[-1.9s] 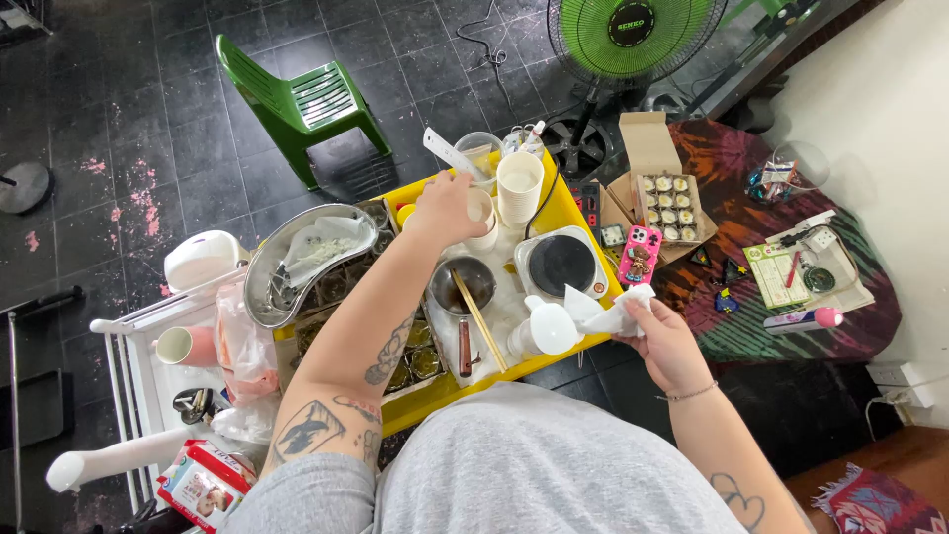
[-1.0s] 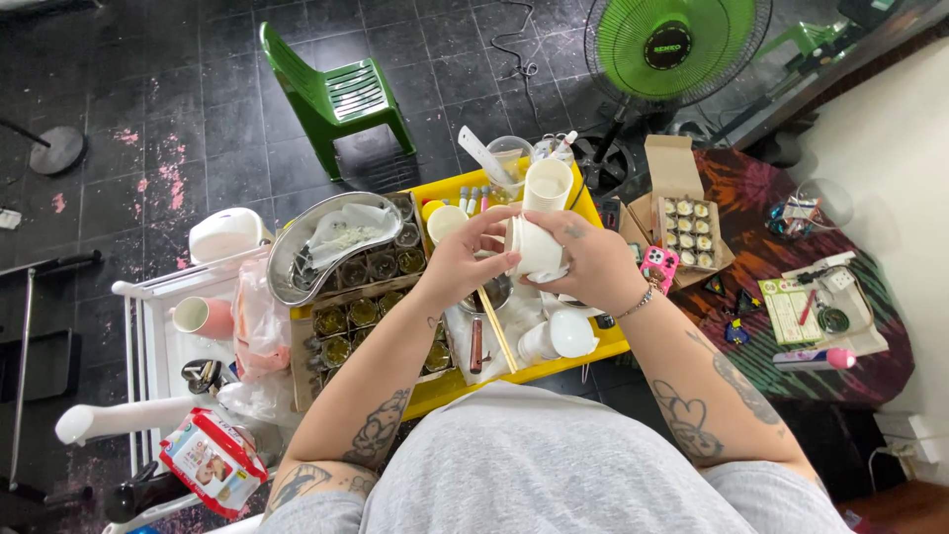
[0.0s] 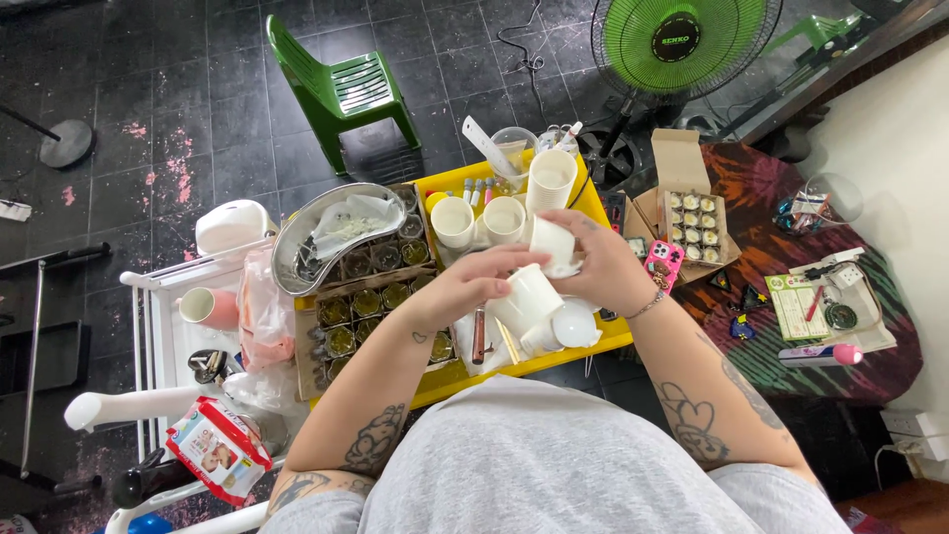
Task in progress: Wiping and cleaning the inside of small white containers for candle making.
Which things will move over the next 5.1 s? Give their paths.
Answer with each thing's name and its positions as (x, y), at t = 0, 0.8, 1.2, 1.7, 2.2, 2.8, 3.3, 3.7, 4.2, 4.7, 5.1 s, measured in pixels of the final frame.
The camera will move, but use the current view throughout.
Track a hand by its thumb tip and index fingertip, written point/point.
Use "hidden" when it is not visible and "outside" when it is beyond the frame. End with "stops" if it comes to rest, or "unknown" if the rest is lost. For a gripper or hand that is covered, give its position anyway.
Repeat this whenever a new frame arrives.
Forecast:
small white paper cup: (526, 300) (494, 253) (499, 256) (507, 254) (513, 256) (538, 252) (540, 250) (504, 267) (511, 308) (507, 322) (522, 316)
small white paper cup: (552, 242) (497, 218) stops
white tissue wipe: (564, 268) (616, 330) (621, 345) (577, 371) (569, 376) (571, 371) (574, 367) (632, 354) (527, 337) (506, 335) (502, 341)
white spray bottle: (566, 326) (566, 326) (566, 326) (555, 326) (562, 340) (562, 344) (555, 348) (529, 359) stops
left hand: (508, 288)/(542, 264) (510, 245)/(488, 235) (504, 263)/(510, 227) (499, 266)/(489, 224) (515, 279)/(510, 225) (536, 279)/(551, 235) (539, 276)/(553, 231) (516, 294)/(491, 227) (529, 353)/(507, 253) (530, 350)/(502, 282) (534, 351)/(512, 300)
right hand: (541, 282)/(541, 216) (606, 278)/(605, 262) (588, 317)/(590, 281) (531, 352)/(536, 300) (530, 352)/(535, 314) (528, 348)/(538, 298) (529, 345)/(537, 294) (592, 345)/(596, 313) (549, 335)/(540, 325) (531, 343)/(509, 331) (515, 346)/(504, 341)

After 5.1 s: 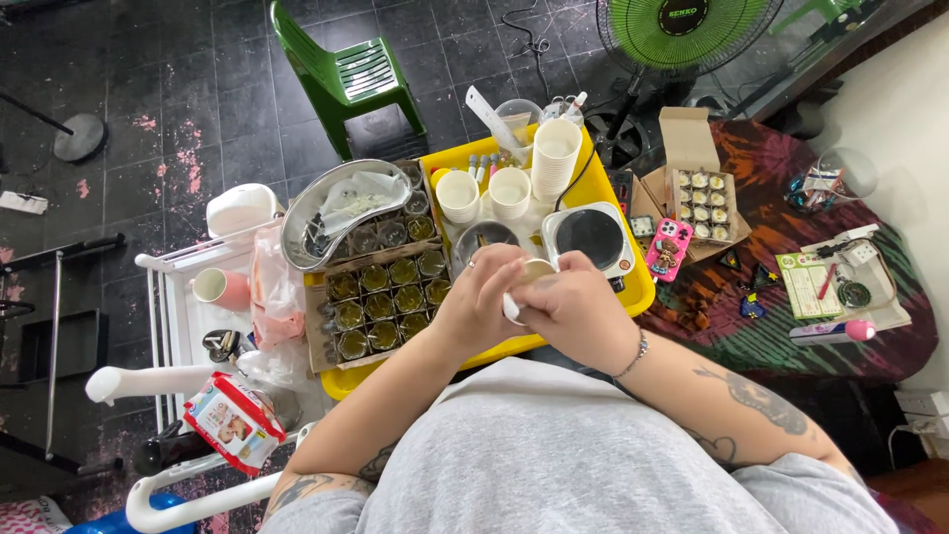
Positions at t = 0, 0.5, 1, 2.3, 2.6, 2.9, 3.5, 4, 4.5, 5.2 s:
small white paper cup: (531, 282) (511, 297) (476, 248) (453, 275) (455, 296) (437, 303) (442, 294) (450, 295) (454, 284) (455, 306)
white tissue wipe: (512, 307) hidden hidden (468, 264) (447, 324) (441, 300) (443, 288) hidden hidden (453, 308)
left hand: (543, 319)/(522, 263) (528, 330)/(515, 254) (484, 252)/(483, 250) (481, 283)/(436, 247) (471, 317)/(430, 297) (470, 317)/(404, 271) (466, 299)/(417, 273) (476, 316)/(423, 265) (456, 282)/(445, 274) (473, 342)/(446, 236)
right hand: (524, 312)/(513, 307) (536, 292)/(521, 285) (477, 275)/(481, 273) (482, 266)/(474, 265) (452, 335)/(438, 318) (451, 376)/(442, 327) (435, 367)/(438, 304) (447, 351)/(421, 312) (432, 355)/(436, 270) (482, 331)/(465, 327)

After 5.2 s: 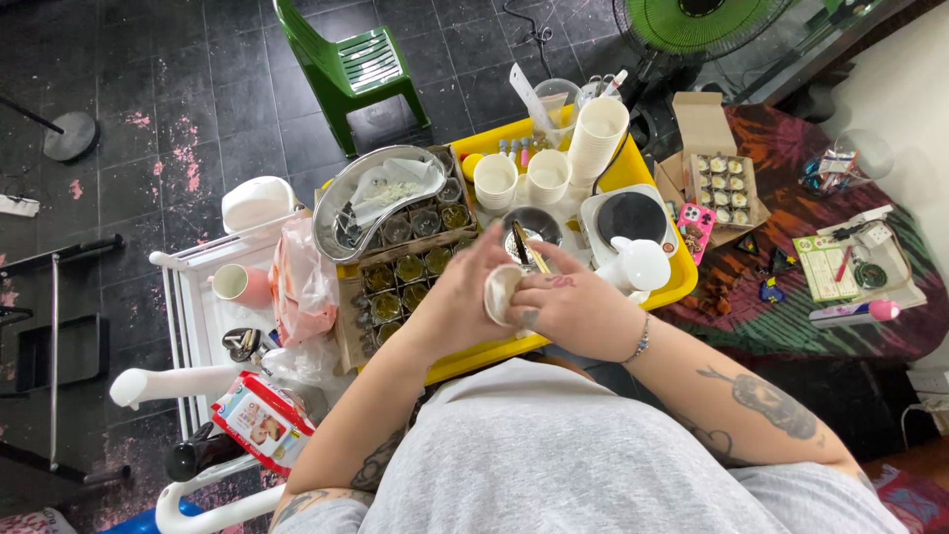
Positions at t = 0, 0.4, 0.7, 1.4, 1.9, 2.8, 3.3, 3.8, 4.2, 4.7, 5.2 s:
small white paper cup: (504, 295) (509, 291) (535, 283) (578, 298) (591, 280) (615, 272) (600, 255) (618, 253) (626, 266) (617, 271) (623, 275)
white tissue wipe: (501, 297) hidden hidden hidden hidden (570, 223) (646, 276) (633, 260) (623, 238) (633, 272) (613, 238)
left hand: (520, 331)/(497, 224) (513, 330)/(516, 231) (533, 303)/(534, 237) (592, 344)/(562, 221) (597, 306)/(591, 246) (617, 300)/(545, 212) (603, 289)/(560, 209) (608, 293)/(573, 227) (632, 310)/(624, 271) (624, 313)/(638, 279) (605, 306)/(630, 274)
right hand: (532, 319)/(514, 315) (530, 327)/(501, 311) (529, 330)/(507, 295) (598, 314)/(582, 310) (603, 301)/(575, 301) (612, 239)/(597, 231) (622, 282)/(644, 268) (615, 279)/(620, 256) (615, 243)/(595, 231) (621, 272)/(611, 257) (620, 235)/(594, 232)

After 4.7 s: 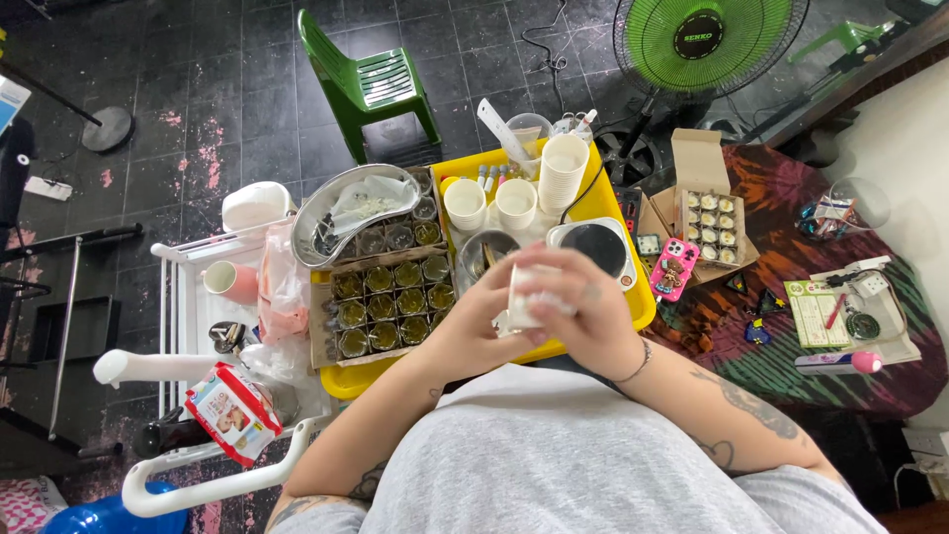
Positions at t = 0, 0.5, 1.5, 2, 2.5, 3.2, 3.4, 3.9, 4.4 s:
small white paper cup: (531, 298) (542, 303) (533, 311) (527, 320) (499, 289) (475, 194) (462, 184) stops
white tissue wipe: (546, 301) (540, 266) (533, 266) (559, 327) (517, 301) (612, 278) (653, 319) (666, 311) (649, 320)
left hand: (543, 340)/(557, 308) (534, 331)/(556, 303) (546, 351)/(524, 321) (549, 363)/(548, 331) (484, 287)/(522, 264) (492, 211)/(467, 189) (477, 210)/(463, 188) (526, 217)/(511, 159) (522, 220)/(504, 177)
right hand: (536, 300)/(525, 285) (545, 263)/(524, 258) (545, 261)/(523, 261) (532, 278)/(511, 284) (524, 309)/(528, 292) (658, 264)/(660, 251) (690, 284)/(689, 273) (690, 272)/(681, 261) (680, 282)/(675, 272)

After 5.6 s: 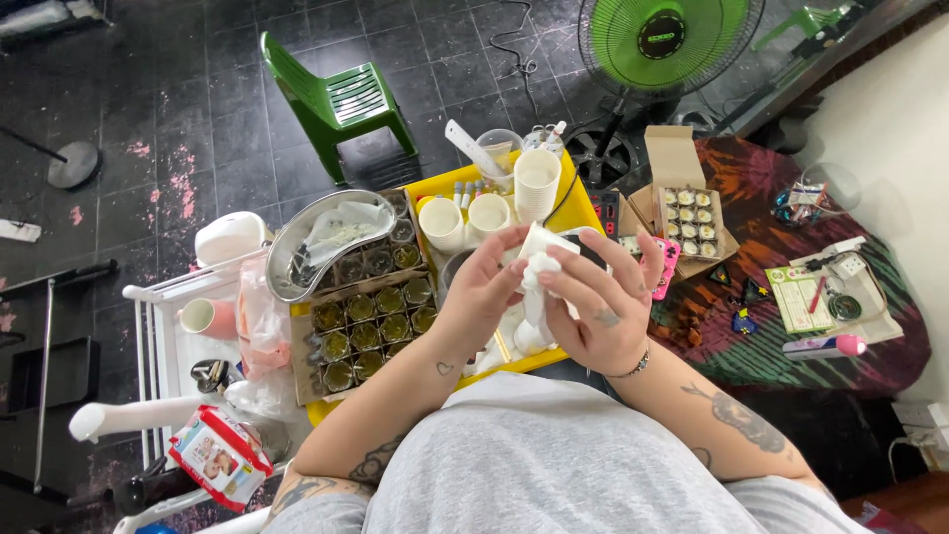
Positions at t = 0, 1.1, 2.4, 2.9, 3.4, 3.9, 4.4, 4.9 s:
small white paper cup: (546, 252) (505, 258) (530, 248) (508, 281) (527, 336) (513, 319) (513, 319) (491, 331)
white tissue wipe: (537, 289) hidden hidden (620, 289) (530, 351) (526, 339) (522, 329) hidden
white spray bottle: (531, 335) (531, 335) (544, 320) (531, 342) stops
left hand: (524, 262)/(529, 231) (499, 285)/(517, 242) (526, 281)/(548, 255) (523, 315)/(471, 237) (543, 371)/(526, 295) (530, 331)/(533, 348) (543, 351)/(500, 294) (472, 310)/(510, 297)
right hand: (546, 288)/(547, 276) (550, 374)/(544, 288) (519, 341)/(526, 290) (614, 304)/(624, 272) (533, 329)/(532, 330) (525, 335)/(521, 320) (521, 322)/(520, 308) (506, 324)/(484, 325)

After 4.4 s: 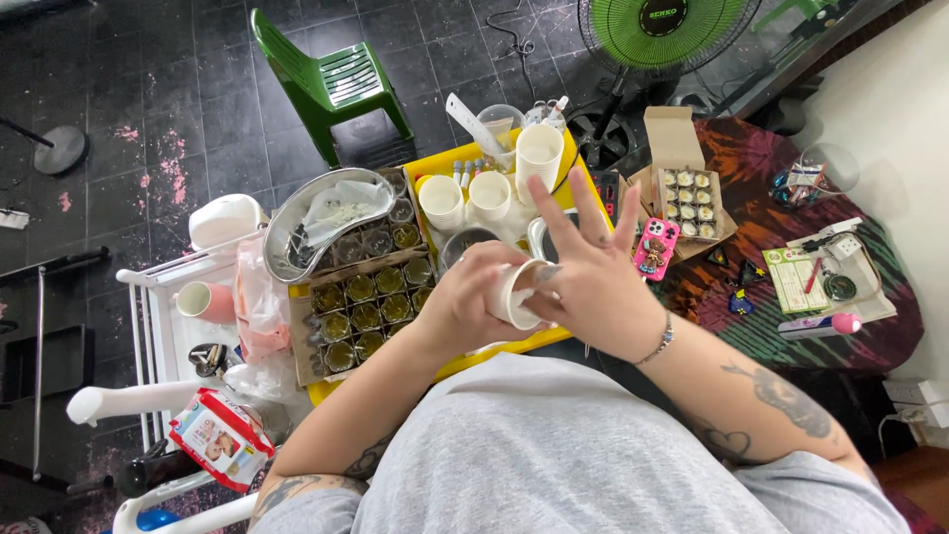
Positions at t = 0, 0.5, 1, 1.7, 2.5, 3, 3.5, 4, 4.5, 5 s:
small white paper cup: (516, 294) (493, 307) (481, 275) (488, 322) (470, 282) (475, 286) (500, 303) (485, 295) (495, 287) (543, 323)
white tissue wipe: (523, 307) hidden hidden hidden hidden (526, 266) (509, 310) (531, 313) (506, 301) (528, 281)
left hand: (545, 330)/(503, 268) (474, 286)/(512, 275) (503, 287)/(499, 298) (497, 272)/(533, 308) (490, 301)/(477, 243) (500, 330)/(471, 258) (476, 259)/(508, 271) (517, 337)/(477, 269) (536, 339)/(492, 270) (526, 356)/(514, 335)
right hand: (523, 300)/(522, 286) (508, 301)/(485, 301) (503, 297)/(484, 284) (499, 319)/(468, 314) (500, 297)/(496, 282) (524, 280)/(502, 265) (522, 269)/(503, 263) (523, 316)/(525, 315) (501, 316)/(502, 284) (540, 274)/(506, 288)

